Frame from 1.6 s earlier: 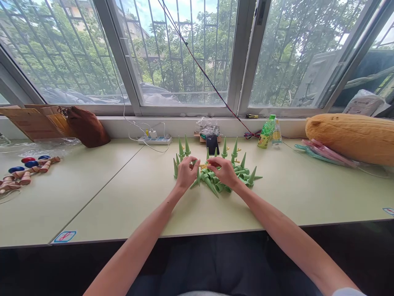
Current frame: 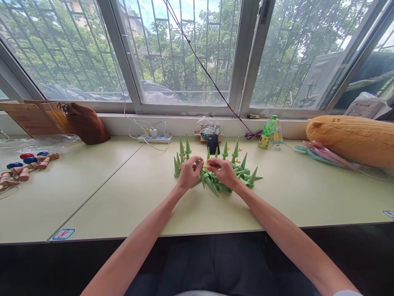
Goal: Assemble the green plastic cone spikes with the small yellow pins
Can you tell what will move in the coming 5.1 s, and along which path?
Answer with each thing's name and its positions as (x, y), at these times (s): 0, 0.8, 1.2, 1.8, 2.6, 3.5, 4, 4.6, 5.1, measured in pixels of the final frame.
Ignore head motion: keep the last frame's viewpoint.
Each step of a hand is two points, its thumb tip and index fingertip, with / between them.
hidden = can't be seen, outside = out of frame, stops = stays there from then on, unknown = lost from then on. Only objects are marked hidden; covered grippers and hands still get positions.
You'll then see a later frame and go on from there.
green plastic cone spike: (202, 175) (202, 175) (202, 174) (203, 174) (203, 174) (203, 176) (203, 175) (203, 168) (203, 167)
left hand: (204, 162)/(204, 162) (204, 162)/(205, 162) (204, 162)/(204, 163) (205, 163)/(206, 163) (205, 162)/(205, 163) (205, 163)/(206, 163) (205, 163)/(205, 163) (210, 170)/(210, 163) (209, 169)/(209, 163)
right hand: (207, 167)/(205, 163) (208, 168)/(206, 163) (208, 167)/(206, 163) (208, 166)/(207, 166) (208, 165)/(209, 169) (209, 164)/(213, 173) (208, 167)/(209, 171) (210, 162)/(214, 172) (210, 163)/(211, 168)

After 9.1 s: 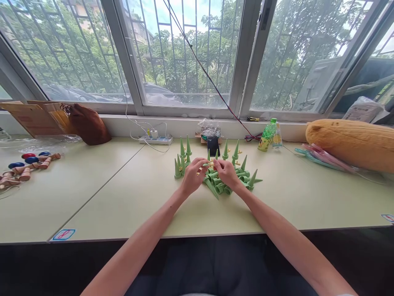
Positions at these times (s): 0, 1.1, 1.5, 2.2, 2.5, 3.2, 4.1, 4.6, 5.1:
green plastic cone spike: (205, 165) (201, 155) (203, 155) (201, 157) stops
small yellow pin: (211, 164) (204, 155) (204, 158) (203, 160) (203, 161) hidden hidden hidden hidden
green plastic cone spike: hidden (197, 181) (197, 181) (197, 181) (197, 181) hidden (201, 177) (199, 169) (197, 165)
left hand: (208, 167)/(211, 164) (204, 154)/(202, 158) (206, 156)/(203, 160) (207, 157)/(201, 162) (205, 159)/(201, 162) (199, 172)/(202, 173) (201, 181)/(206, 171) (202, 172)/(202, 166) (200, 167)/(199, 161)
right hand: (213, 159)/(216, 171) (236, 192)/(238, 208) (227, 191)/(233, 204) (222, 194)/(233, 205) (222, 192)/(232, 203) (208, 160)/(207, 163) (211, 165)/(206, 168) (208, 166)/(206, 168) (206, 169)/(206, 171)

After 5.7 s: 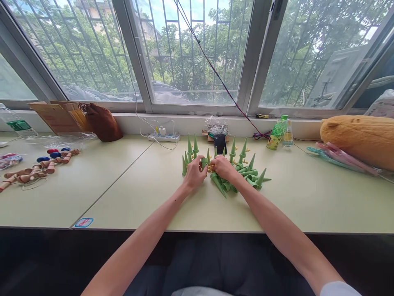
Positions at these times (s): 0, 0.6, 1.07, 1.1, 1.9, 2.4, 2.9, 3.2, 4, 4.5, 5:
small yellow pin: (211, 168) (211, 167) (208, 169) (208, 169) (209, 166) (211, 160) stops
right hand: (214, 166)/(212, 170) (213, 167)/(211, 167) (211, 169)/(209, 171) (211, 169)/(209, 172) (210, 168)/(208, 172) (213, 160)/(211, 162) (213, 160)/(209, 161) (213, 160)/(209, 161) (213, 160)/(210, 161) (211, 160)/(212, 164) (211, 159)/(216, 169)

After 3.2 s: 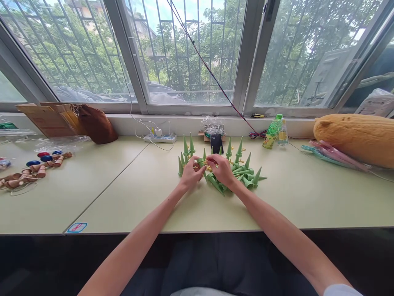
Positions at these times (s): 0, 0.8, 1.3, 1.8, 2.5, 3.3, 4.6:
left hand: (207, 166)/(201, 161) (208, 165)/(202, 161) (207, 166)/(203, 161) (206, 167)/(204, 160) (206, 166)/(204, 160) (198, 157)/(203, 165) (209, 167)/(210, 165)
right hand: (209, 161)/(206, 162) (209, 160)/(207, 162) (208, 161)/(209, 164) (207, 160)/(212, 169) (207, 163)/(209, 169) (210, 157)/(211, 163) (211, 158)/(217, 166)

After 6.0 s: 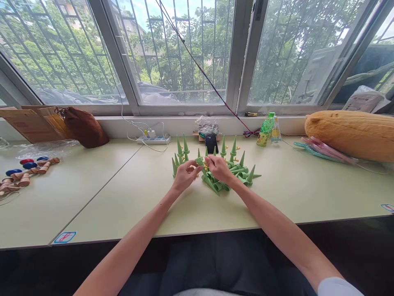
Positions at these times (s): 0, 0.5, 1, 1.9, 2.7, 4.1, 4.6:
left hand: (204, 167)/(199, 170) (202, 163)/(200, 164) (194, 158)/(202, 172) (204, 168)/(204, 162) (198, 160)/(204, 174) (204, 167)/(202, 162) (194, 157)/(203, 173)

